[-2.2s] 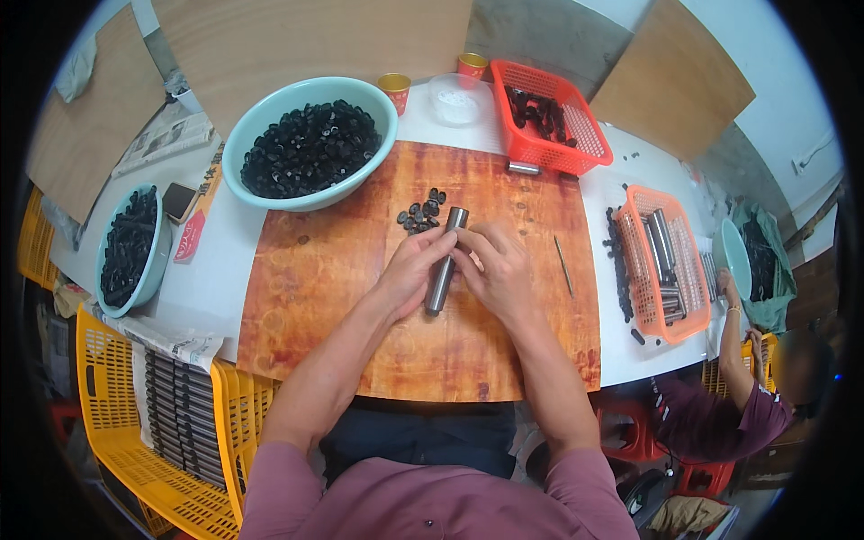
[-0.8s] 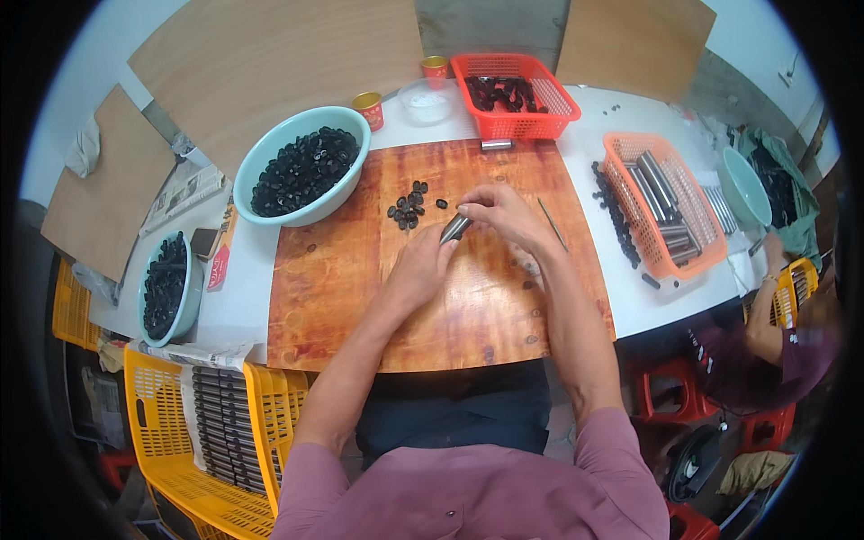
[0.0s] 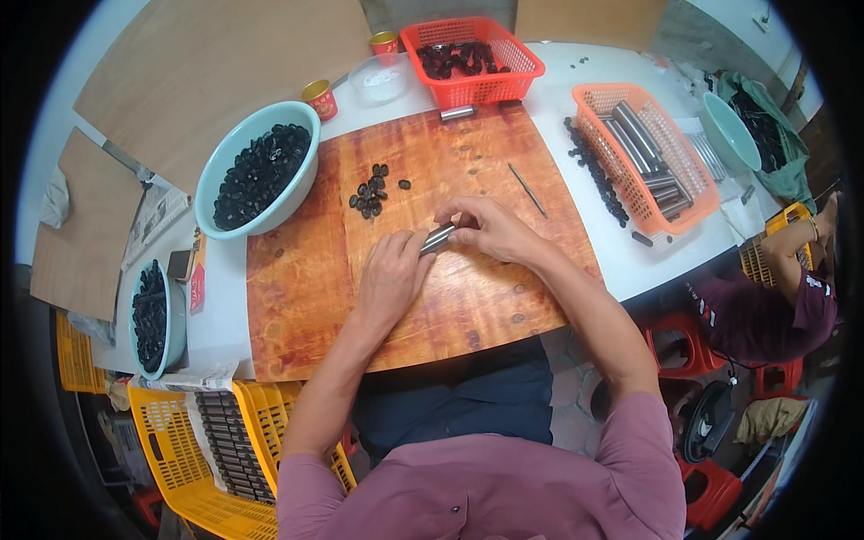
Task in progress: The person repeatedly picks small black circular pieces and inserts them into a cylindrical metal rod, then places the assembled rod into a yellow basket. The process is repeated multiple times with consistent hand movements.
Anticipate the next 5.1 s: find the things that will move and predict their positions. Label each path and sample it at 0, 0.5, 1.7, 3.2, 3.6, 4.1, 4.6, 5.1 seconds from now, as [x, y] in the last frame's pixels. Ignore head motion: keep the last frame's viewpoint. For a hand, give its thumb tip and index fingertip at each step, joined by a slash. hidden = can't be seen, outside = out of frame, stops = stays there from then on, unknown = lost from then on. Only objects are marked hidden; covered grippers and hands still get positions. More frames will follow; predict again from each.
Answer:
steel tube with oval hole: [435, 240] [432, 244] [440, 229] [204, 403] [203, 397] [204, 409] stops
left hand: [429, 256]/[425, 233] [432, 255]/[425, 239] [427, 247]/[413, 239] [211, 414]/[207, 403] [209, 413]/[205, 400] [211, 431]/[207, 422] [211, 422]/[209, 417] [214, 419]/[211, 418]
right hand: [454, 237]/[445, 221] [415, 198]/[423, 200] [459, 155]/[455, 164] [467, 159]/[480, 166] [422, 190]/[438, 192] [473, 168]/[482, 172] stops

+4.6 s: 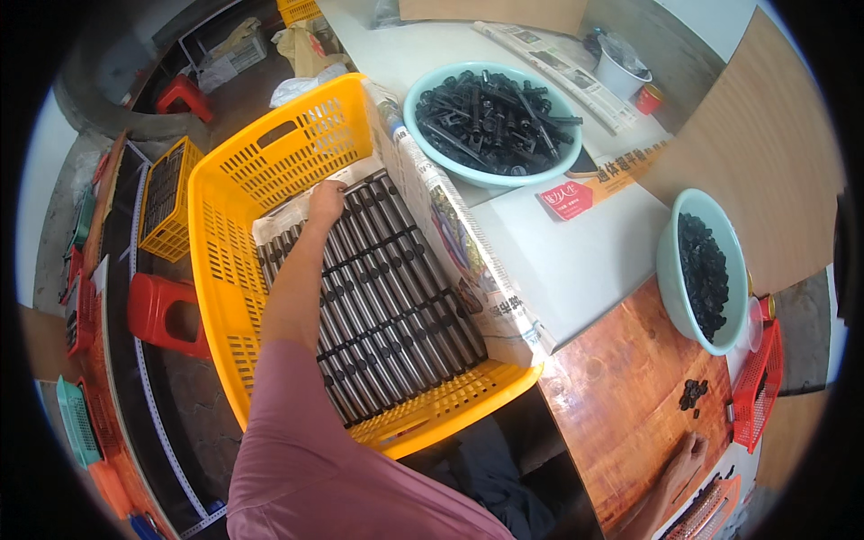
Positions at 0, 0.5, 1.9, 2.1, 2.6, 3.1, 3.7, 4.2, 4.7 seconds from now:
steel tube with oval hole: hidden hidden hidden hidden hidden hidden hidden [713, 509] [706, 492]
left hand: [338, 193]/[343, 187] [342, 194]/[341, 189] [333, 178]/[333, 178] [306, 170]/[306, 166] [403, 62]/[405, 43] [697, 426]/[713, 433] [677, 433]/[687, 433] [678, 437]/[687, 438] [683, 440]/[685, 442]
right hand: [693, 433]/[689, 440] [692, 433]/[688, 440] [692, 432]/[687, 437] [690, 431]/[686, 436] [679, 422]/[677, 423] [719, 511]/[723, 507] [700, 506]/[690, 512] [705, 507]/[697, 509] [731, 489]/[735, 481]

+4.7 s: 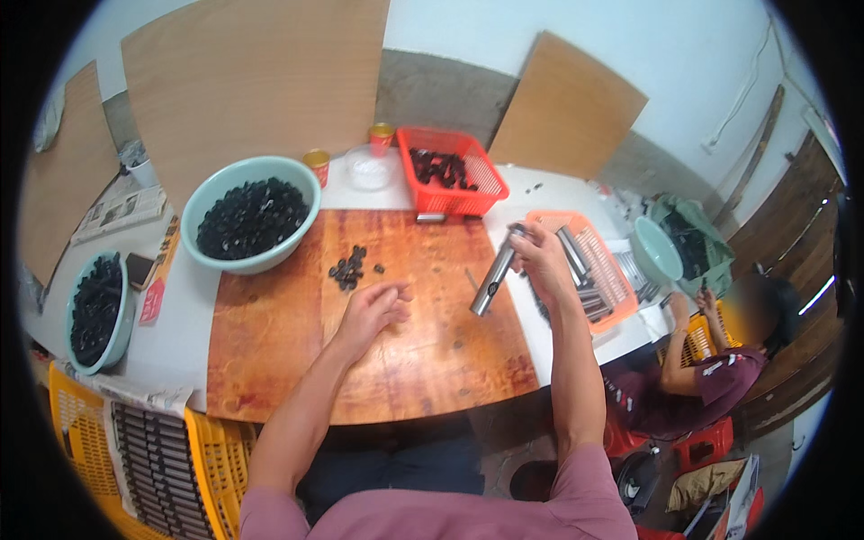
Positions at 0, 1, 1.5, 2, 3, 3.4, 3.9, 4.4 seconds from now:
steel tube with oval hole: [495, 273] [386, 290] [355, 279] [348, 276] [373, 293] stops
small black oval piece: [378, 269] [378, 269] [378, 269] [379, 269] [385, 282] [389, 285] [389, 286] [395, 271]
left hand: [395, 295]/[407, 290] [376, 280]/[390, 275] [345, 266]/[362, 256] [337, 263]/[353, 254] [367, 284]/[378, 276] stops
right hand: [511, 239]/[511, 229] [392, 316]/[400, 302] [397, 304]/[398, 300] [384, 271]/[383, 262] [396, 292]/[403, 285] [397, 290]/[400, 281] [396, 294]/[396, 284] [399, 281]/[402, 271]

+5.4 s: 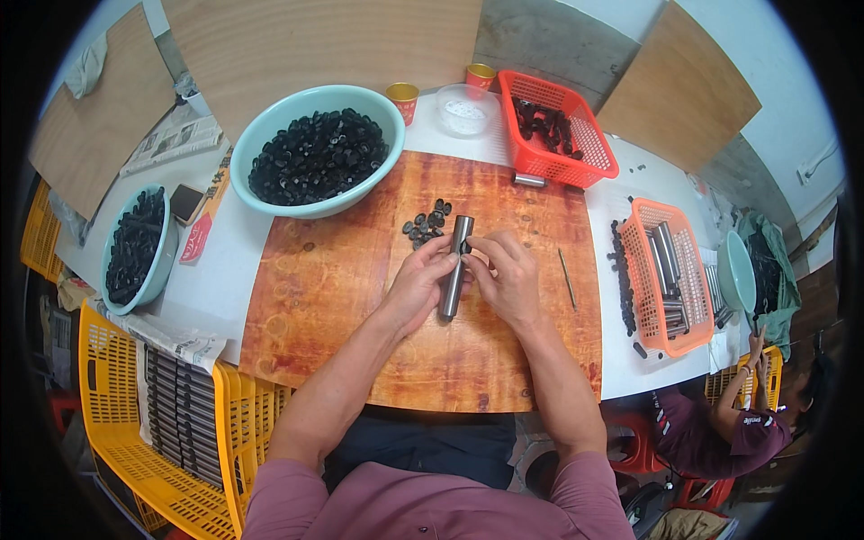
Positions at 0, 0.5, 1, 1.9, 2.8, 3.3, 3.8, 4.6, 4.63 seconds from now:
steel tube with oval hole: [456, 267] [454, 270] [447, 285] [456, 271] [468, 255] [460, 268] [462, 280] [456, 288] [455, 288]
left hand: [455, 253]/[462, 237] [454, 248]/[465, 241] [454, 254]/[467, 266] [459, 256]/[465, 273] [462, 267]/[457, 265] [453, 285]/[453, 265] [457, 296]/[457, 275] stops
right hand: [471, 256]/[474, 242] [467, 259]/[472, 245] [471, 244]/[470, 235] [474, 248]/[475, 230] [486, 238]/[481, 230] [477, 262]/[474, 256] [479, 280]/[476, 267] [464, 228]/[474, 226] [464, 228]/[474, 226]

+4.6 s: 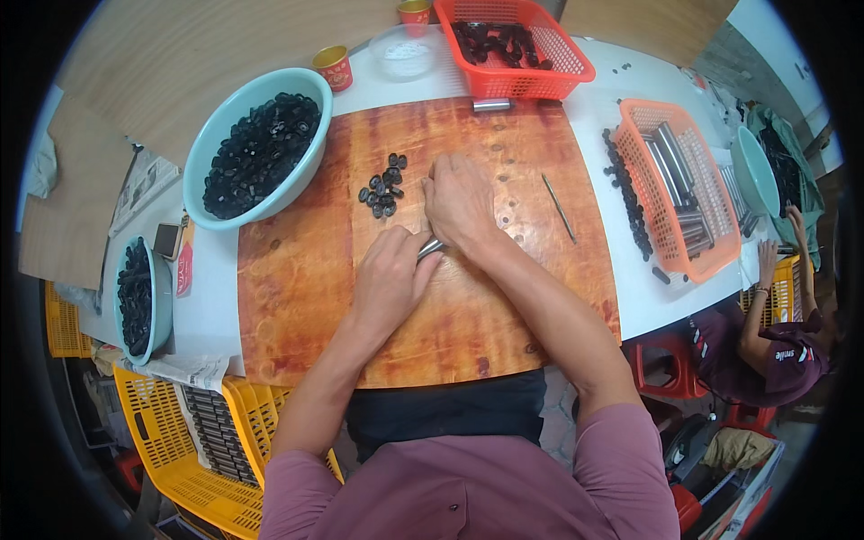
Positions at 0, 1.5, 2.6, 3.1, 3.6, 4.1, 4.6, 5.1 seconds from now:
steel tube with oval hole: [432, 247] [138, 419] [184, 396] [183, 394] [182, 391] [180, 403] stops
left hand: [436, 257]/[427, 237] [152, 410]/[144, 405] [189, 398]/[190, 391] [194, 400]/[191, 391] [191, 399]/[189, 390] [177, 423]/[175, 418] [101, 332]/[94, 316] [446, 190]/[443, 185]
right hand: [428, 179]/[440, 173] [484, 139]/[486, 154] [518, 128]/[523, 135] [514, 129]/[518, 139] [512, 131]/[516, 143] [505, 134]/[508, 143] [472, 138]/[480, 157] [469, 146]/[467, 149]

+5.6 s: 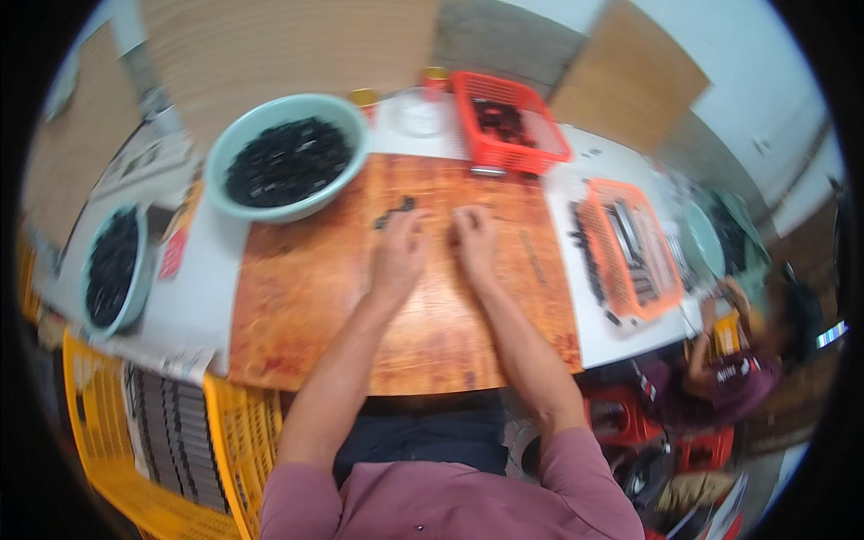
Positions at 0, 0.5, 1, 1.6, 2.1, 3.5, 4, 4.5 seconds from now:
steel tube with oval hole: hidden hidden [630, 233] [643, 223] [445, 223] [380, 213] [426, 240] [423, 241]
small black oval piece: hidden hidden hidden hidden hidden [413, 232] [457, 248] [453, 249]
left hand: [421, 235]/[427, 214] [430, 239]/[433, 224] [429, 238]/[433, 228] [436, 238]/[438, 232] [436, 226]/[438, 208] [366, 197]/[381, 187] [421, 222]/[435, 213] [418, 222]/[429, 216]
right hand: [457, 213]/[456, 219] [551, 201]/[552, 200] [617, 253]/[625, 255] [641, 241]/[642, 246] [456, 258]/[462, 248] [423, 230]/[419, 220] [469, 242]/[469, 238] [457, 253]/[463, 246]

